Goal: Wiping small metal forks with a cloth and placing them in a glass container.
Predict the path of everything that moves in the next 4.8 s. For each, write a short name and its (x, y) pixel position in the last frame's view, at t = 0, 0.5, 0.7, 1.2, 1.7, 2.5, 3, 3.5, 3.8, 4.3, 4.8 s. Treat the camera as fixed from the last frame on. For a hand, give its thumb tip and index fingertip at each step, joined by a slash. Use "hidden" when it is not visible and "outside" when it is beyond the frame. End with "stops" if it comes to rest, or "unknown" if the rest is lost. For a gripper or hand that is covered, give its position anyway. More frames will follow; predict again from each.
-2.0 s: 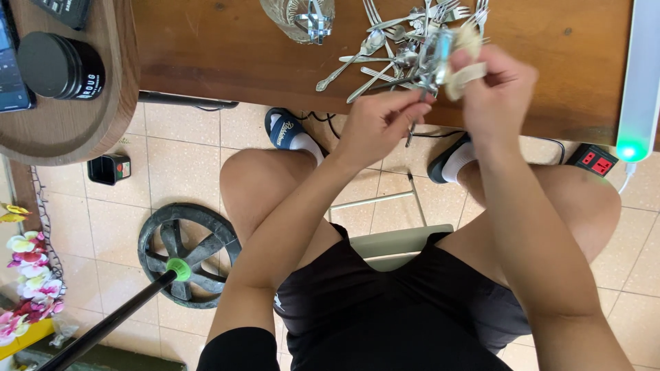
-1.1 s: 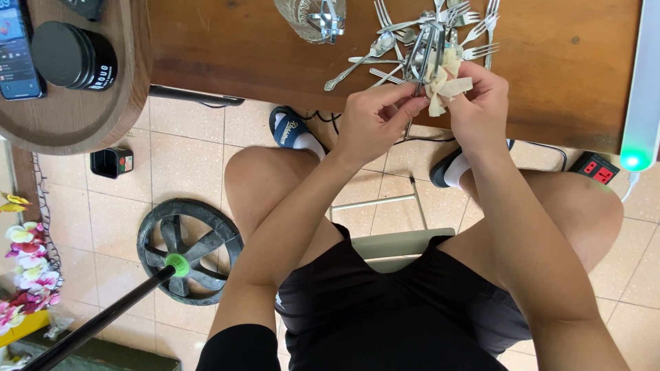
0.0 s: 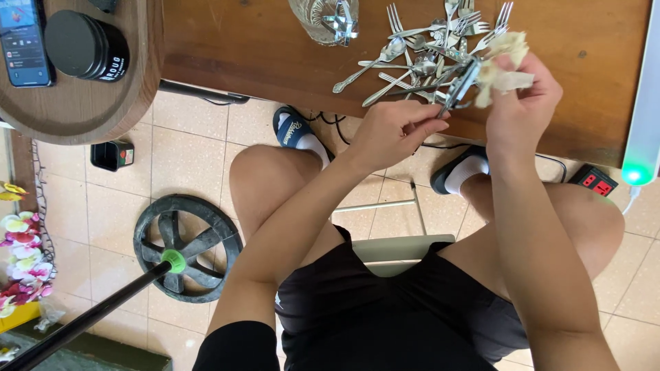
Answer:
cream wiping cloth: (502, 64) (470, 82) (487, 67) (489, 66) (473, 85) (463, 84) (438, 86) (489, 73) (502, 66) (448, 86) (439, 86)
metal mixer beater: (454, 95) (438, 82) (445, 96) (447, 91) (439, 85) (438, 86) (426, 80) (450, 93) (451, 95) (430, 80) (428, 81)
left hand: (442, 125)/(446, 108) (433, 114)/(435, 97) (440, 127)/(441, 111) (440, 121)/(435, 106) (436, 114)/(428, 105) (434, 114)/(426, 107) (425, 117)/(420, 113) (441, 126)/(432, 115) (441, 125)/(429, 115) (432, 115)/(418, 111) (427, 114)/(413, 112)
right hand: (503, 60)/(496, 59) (462, 76)/(455, 74) (486, 64)/(476, 70) (496, 68)/(493, 52) (470, 81)/(459, 71) (463, 79)/(465, 74) (439, 88)/(443, 87) (489, 60)/(483, 60) (516, 62)/(515, 54) (451, 78)/(456, 86) (436, 88)/(442, 90)

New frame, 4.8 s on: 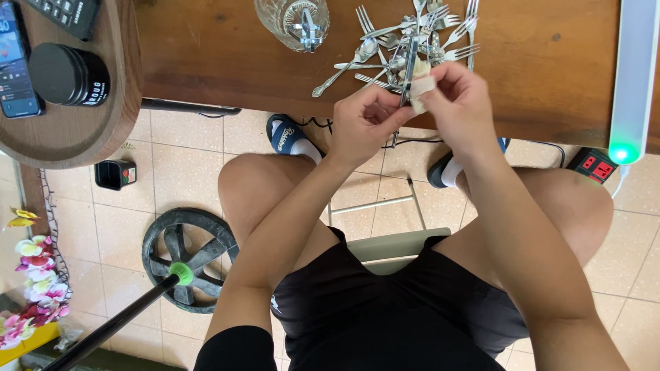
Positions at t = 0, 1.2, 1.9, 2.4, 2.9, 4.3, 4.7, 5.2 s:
cream wiping cloth: (421, 82) (451, 78) (448, 76) (443, 78) (450, 62) (496, 41) (440, 63) (514, 42)
metal mixer beater: (407, 78) (382, 58) (369, 40) stops
metal mixer beater: (306, 30) (306, 30) (306, 30) (260, 33) (411, 79) (434, 83) (435, 75) (367, 48)
left hand: (410, 111)/(397, 110) (372, 71)/(368, 66) (325, 72)/(316, 60) (292, 45)/(258, 17) (411, 110)/(389, 92) (410, 108)/(415, 99) (402, 101)/(403, 94) (343, 79)/(357, 59)
right hand: (418, 85)/(424, 86) (457, 74)/(457, 78) (451, 72)/(456, 74) (445, 78)/(449, 74) (455, 74)/(434, 61) (504, 40)/(481, 25) (439, 69)/(422, 60) (527, 45)/(516, 23)

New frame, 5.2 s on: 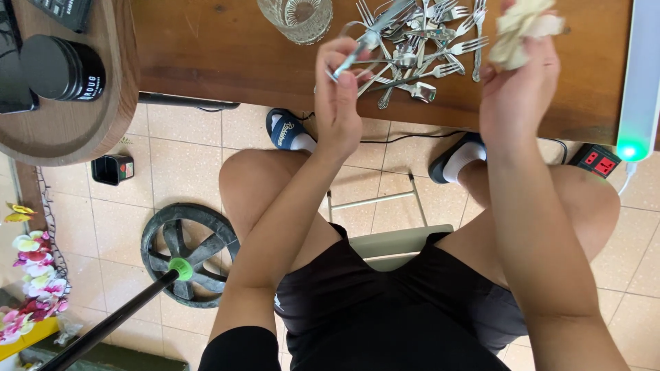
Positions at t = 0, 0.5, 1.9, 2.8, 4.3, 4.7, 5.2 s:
cream wiping cloth: (522, 31) (419, 78) (426, 66) (418, 84) (422, 87) (439, 68) (462, 69)
metal mixer beater: (369, 39) (362, 101) (340, 91) (392, 103) (407, 76) (412, 72) (422, 84)
left hand: (344, 72)/(358, 51) (390, 91)/(371, 68) (354, 62)/(353, 64) (378, 81)/(397, 80) (394, 96)/(403, 109) (399, 89)/(403, 108) (406, 94)/(404, 114)
right hand: (536, 34)/(524, 12) (432, 77)/(438, 70) (450, 71)/(451, 62) (405, 89)/(407, 84) (408, 98)/(409, 97) (428, 82)/(431, 82) (474, 59)/(455, 51)

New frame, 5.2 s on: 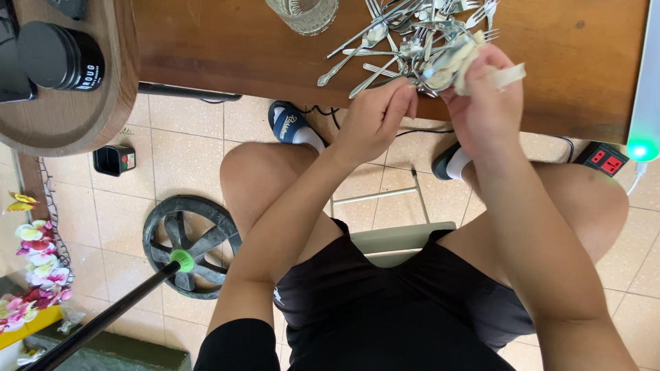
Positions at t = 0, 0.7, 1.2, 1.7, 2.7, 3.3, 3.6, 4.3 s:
cream wiping cloth: (469, 64) (472, 51) (480, 57) (441, 72) (448, 75) (454, 74) (434, 84) (440, 77)
metal mixer beater: (428, 78) (429, 68) (432, 72) (421, 62) (427, 74) (430, 80) (419, 89) (422, 86)
left hand: (411, 88)/(408, 110) (413, 89)/(413, 113) (421, 99)/(419, 110) (416, 96)/(415, 109) (431, 109)/(436, 116) (431, 113)/(440, 118) (424, 113)/(434, 126) (428, 117)/(438, 121)
right hand: (482, 53)/(463, 44) (480, 41)/(476, 48) (502, 42)/(483, 48) (428, 79)/(432, 75) (446, 68)/(445, 73) (473, 63)/(460, 48) (435, 82)/(431, 87) (441, 69)/(437, 72)

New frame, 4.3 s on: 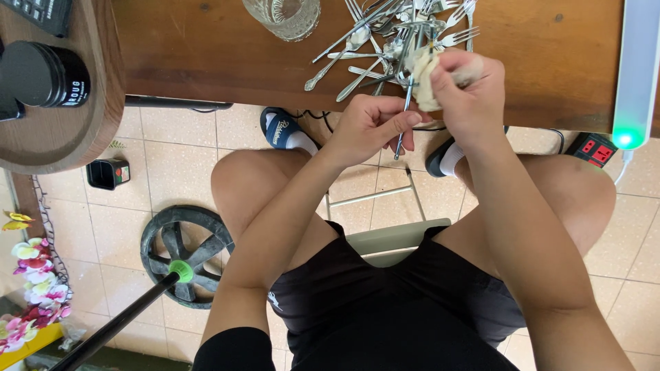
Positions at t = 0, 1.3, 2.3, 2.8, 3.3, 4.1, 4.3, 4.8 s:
cream wiping cloth: (428, 77) (419, 78) (461, 51) (460, 51) (458, 53) (416, 75) (419, 65) (447, 55)
metal mixer beater: (410, 87) (404, 81) (423, 86) (420, 84) (418, 82) (398, 69) (406, 67) (426, 79)
left hand: (418, 118)/(428, 121) (410, 114)/(414, 128) (416, 120)/(417, 109) (414, 114)/(416, 108) (413, 108)/(416, 107) (405, 93)/(407, 98) (413, 108)/(418, 78) (421, 120)/(429, 95)
right hand: (429, 69)/(425, 72) (413, 79)/(410, 84) (463, 39)/(461, 43) (467, 37)/(464, 44) (463, 37)/(453, 43) (416, 67)/(412, 67) (418, 66)/(416, 66) (463, 34)/(450, 38)

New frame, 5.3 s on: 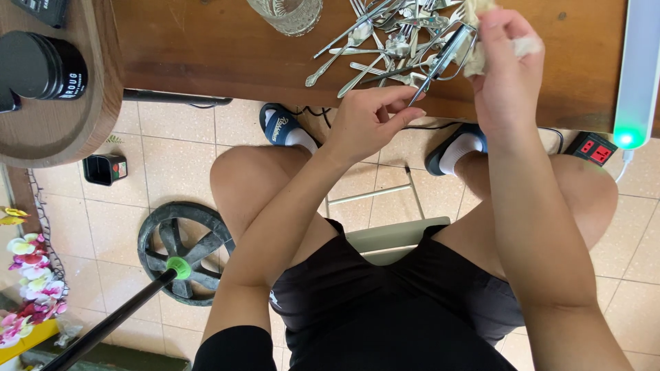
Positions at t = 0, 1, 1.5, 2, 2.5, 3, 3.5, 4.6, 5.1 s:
cream wiping cloth: (478, 36) (468, 29) (461, 54) (465, 51) (425, 53) (427, 47) (453, 33) (473, 24) (436, 45)
metal mixer beater: (431, 75) (429, 70) (419, 71) (424, 68) (403, 55) (398, 72) (418, 66) (418, 63) (384, 43)
left hand: (420, 113)/(420, 94) (418, 110)/(417, 85) (404, 90)/(407, 77) (403, 88)/(415, 87) (389, 79)/(402, 81) (393, 86)/(401, 104) (407, 91)/(406, 102) (402, 89)/(402, 87) (376, 68)/(379, 78)
right hand: (493, 17)/(483, 27) (483, 16)/(485, 31) (478, 25)/(474, 30) (485, 29)/(469, 40) (431, 51)/(422, 58) (412, 64)/(417, 65) (453, 33)/(456, 40) (474, 36)/(470, 30) (445, 65)/(436, 44)

